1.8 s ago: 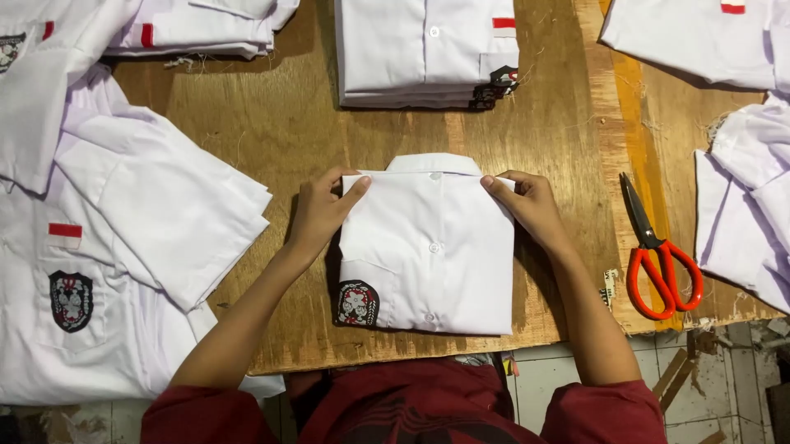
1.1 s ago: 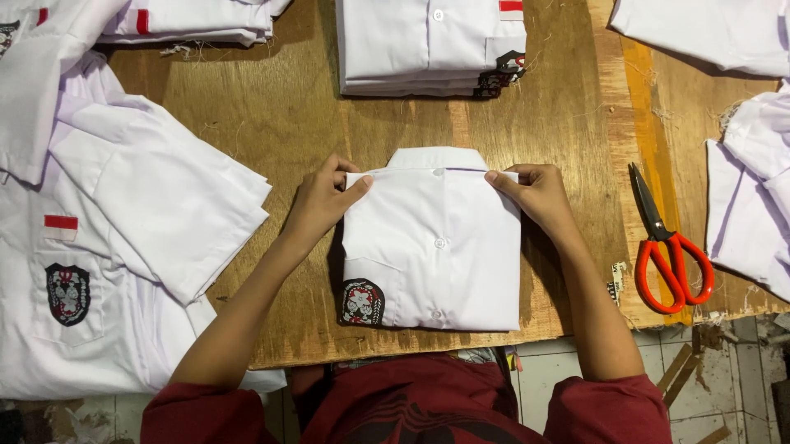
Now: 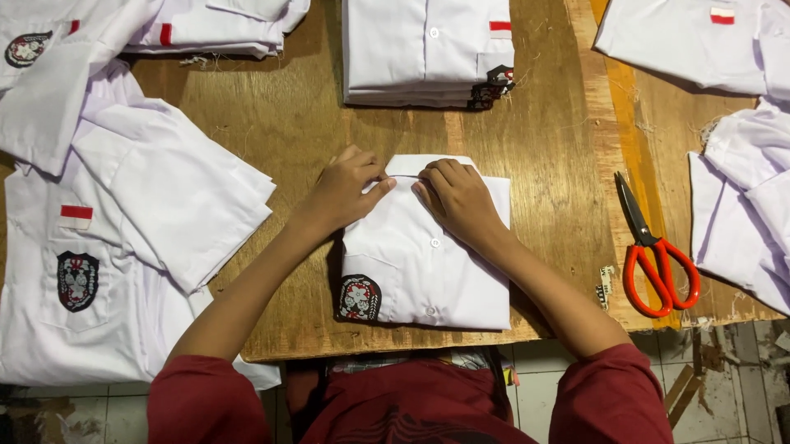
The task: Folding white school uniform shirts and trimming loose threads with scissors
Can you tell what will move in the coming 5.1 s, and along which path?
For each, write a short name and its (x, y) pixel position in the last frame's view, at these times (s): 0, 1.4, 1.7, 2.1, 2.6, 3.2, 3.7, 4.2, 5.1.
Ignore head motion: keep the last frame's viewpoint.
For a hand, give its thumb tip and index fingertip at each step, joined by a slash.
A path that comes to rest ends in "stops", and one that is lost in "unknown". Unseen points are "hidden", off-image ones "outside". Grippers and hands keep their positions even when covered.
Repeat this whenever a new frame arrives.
left hand: (391, 182)/(383, 182) (344, 158)/(345, 156) (338, 271)/(335, 265) (347, 308)/(341, 299) (343, 314)/(335, 303) (393, 298)/(379, 252) (480, 224)/(484, 200) (482, 217)/(506, 189) (484, 215)/(506, 185)
right hand: (416, 184)/(421, 181) (392, 220)/(374, 196) (362, 214)/(352, 192) (358, 216)/(339, 192) (357, 218)/(337, 193) (359, 211)/(338, 193) (494, 177)/(485, 162) (516, 307)/(524, 279) (459, 310)/(451, 285)

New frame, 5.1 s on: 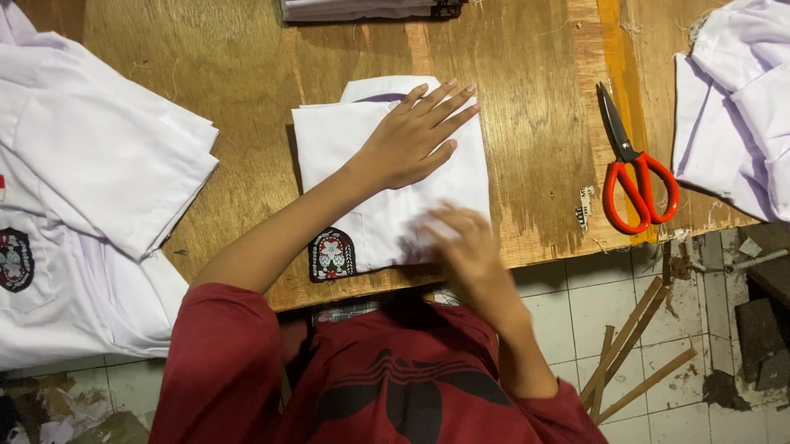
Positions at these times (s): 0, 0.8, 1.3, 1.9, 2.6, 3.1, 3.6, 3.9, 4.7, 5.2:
white school uniform shirt: (395, 181) (392, 187) (396, 182) (375, 174) (409, 147) (408, 152) (396, 127) (400, 127) (406, 132) (390, 135)
left hand: (456, 143)/(478, 105) (433, 140)/(455, 100) (326, 191)/(308, 183) (342, 198)/(334, 153) (475, 187)/(468, 172) (323, 135)/(297, 110) (328, 105)/(312, 70) (332, 144)/(326, 102) (326, 119)/(309, 78) (304, 86)/(281, 49)
right hand: (435, 247)/(423, 221) (394, 280)/(375, 252) (431, 221)/(416, 200) (411, 233)/(402, 191) (472, 175)/(433, 152) (516, 159)/(515, 139) (460, 82)/(455, 85) (474, 110)/(470, 66) (476, 69)/(469, 51) (456, 75)/(458, 57)

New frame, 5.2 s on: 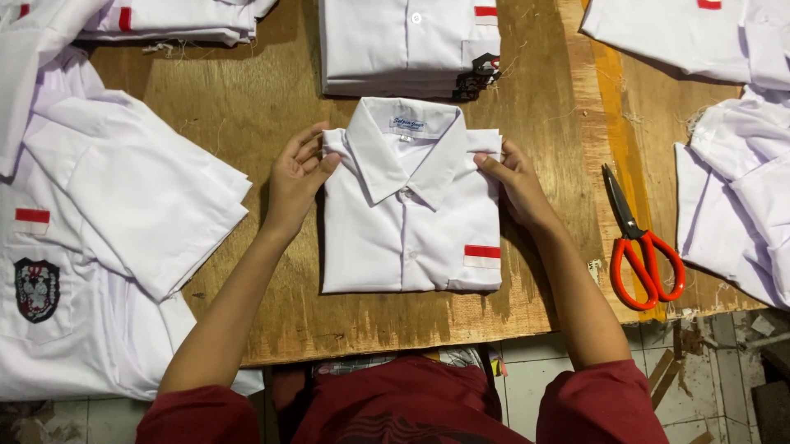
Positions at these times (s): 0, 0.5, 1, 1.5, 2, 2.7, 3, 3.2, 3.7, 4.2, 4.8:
left hand: (339, 157)/(323, 124) (329, 150)/(327, 146) (331, 148)/(321, 144) (331, 155)/(339, 154) (315, 142)/(322, 145) (362, 179)/(369, 150) (418, 247)/(438, 213) (417, 248)/(436, 213) (417, 251)/(435, 215) (422, 284)/(434, 214) (385, 204)/(368, 154)
right hand: (476, 157)/(479, 141) (482, 158)/(488, 138) (484, 150)/(492, 139) (495, 144)/(504, 129) (489, 142)/(494, 129) (471, 150)/(492, 131) (489, 150)/(497, 144) (504, 219)/(498, 210) (492, 263)/(514, 234) (493, 256)/(508, 244) (409, 187)/(406, 151)

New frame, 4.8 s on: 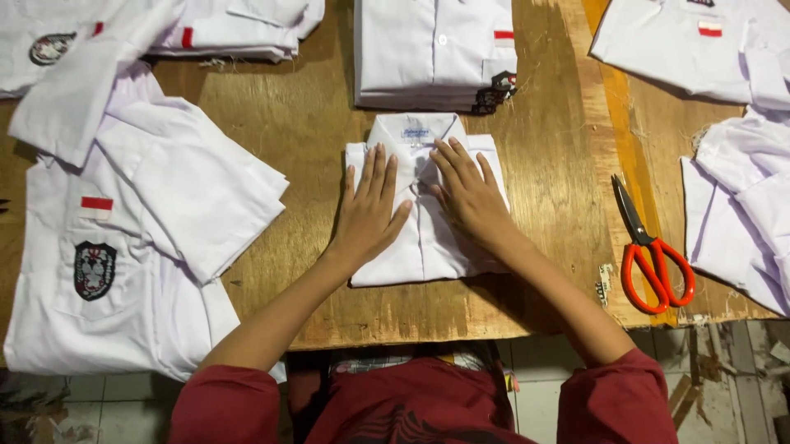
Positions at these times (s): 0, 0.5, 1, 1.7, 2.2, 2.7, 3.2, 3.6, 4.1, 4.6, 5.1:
white school uniform shirt: (425, 207) (425, 202) (428, 205) (432, 204) (448, 142) outside outside outside (437, 4) stops
left hand: (409, 202)/(396, 157) (413, 198)/(402, 151) (390, 174)/(384, 140) (380, 163)/(353, 139) (381, 89)/(369, 72) outside outside outside outside (443, 75)/(441, 32) (404, 216)/(409, 187)
right hand: (431, 187)/(430, 154) (429, 184)/(437, 145) (439, 177)/(440, 144) (482, 166)/(495, 181) (533, 122)/(533, 114) outside outside outside outside (468, 70)/(462, 50) (425, 197)/(419, 169)

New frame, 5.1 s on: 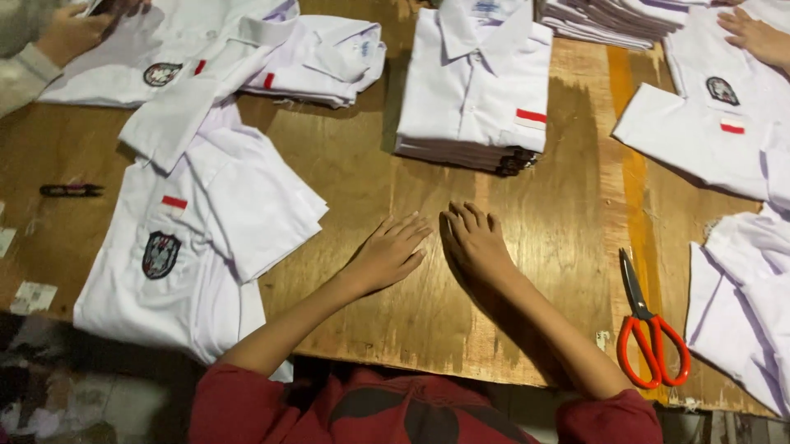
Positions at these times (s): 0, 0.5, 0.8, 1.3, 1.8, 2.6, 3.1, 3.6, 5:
white school uniform shirt: (201, 231) (212, 237) (213, 242) (231, 228) (310, 250) (437, 275) (448, 277) (443, 285) (496, 290)
left hand: (423, 254)/(432, 229) (207, 281)/(205, 265) (194, 293)/(191, 298) (218, 283)/(224, 287) (445, 300)/(437, 295) (644, 349)/(637, 342) (540, 341)/(541, 341) (362, 212)/(343, 216) (443, 253)/(481, 224)
right hand: (444, 240)/(443, 215) (308, 230)/(303, 212) (288, 214)/(298, 203) (310, 129)/(310, 127) (497, 145)/(497, 146) (671, 194)/(674, 196) (648, 209)/(661, 206) (536, 261)/(550, 280) (524, 268)/(530, 246)

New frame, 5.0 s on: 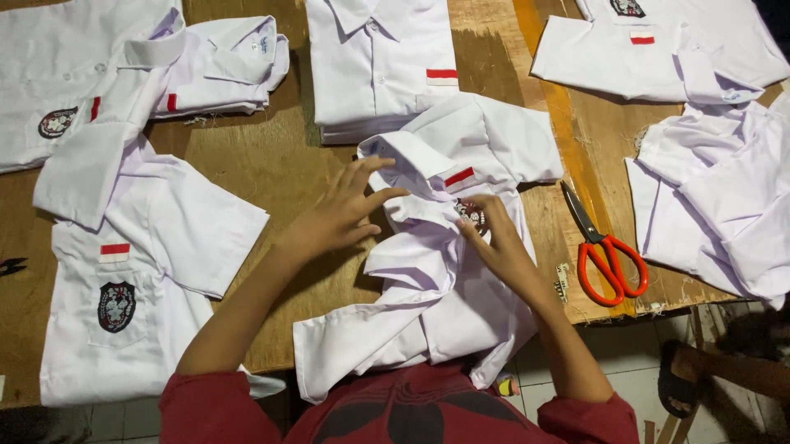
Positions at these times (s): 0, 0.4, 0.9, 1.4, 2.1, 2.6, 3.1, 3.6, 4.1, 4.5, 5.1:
white school uniform shirt: (444, 253) (447, 247) (417, 229) (384, 184) (403, 228) (406, 227) (392, 252) (395, 269) (403, 260) (405, 247) (391, 243)
left hand: (378, 231)/(405, 192) (400, 184)/(417, 179) (338, 145)/(333, 150) (142, 187)/(167, 165) (241, 248)/(236, 246) (225, 233)/(230, 236) (217, 261)/(221, 262) (273, 261)/(271, 263) (333, 265)/(336, 257) (373, 243)/(364, 224) (294, 178)/(279, 163)
right hand: (459, 223)/(461, 201) (395, 303)/(450, 252) (447, 278)/(451, 227) (543, 193)/(493, 168) (484, 352)/(486, 323) (518, 342)/(491, 329) (630, 315)/(612, 332) (566, 290)/(579, 317) (501, 260)/(496, 240) (477, 221)/(475, 201) (504, 146)/(499, 159)

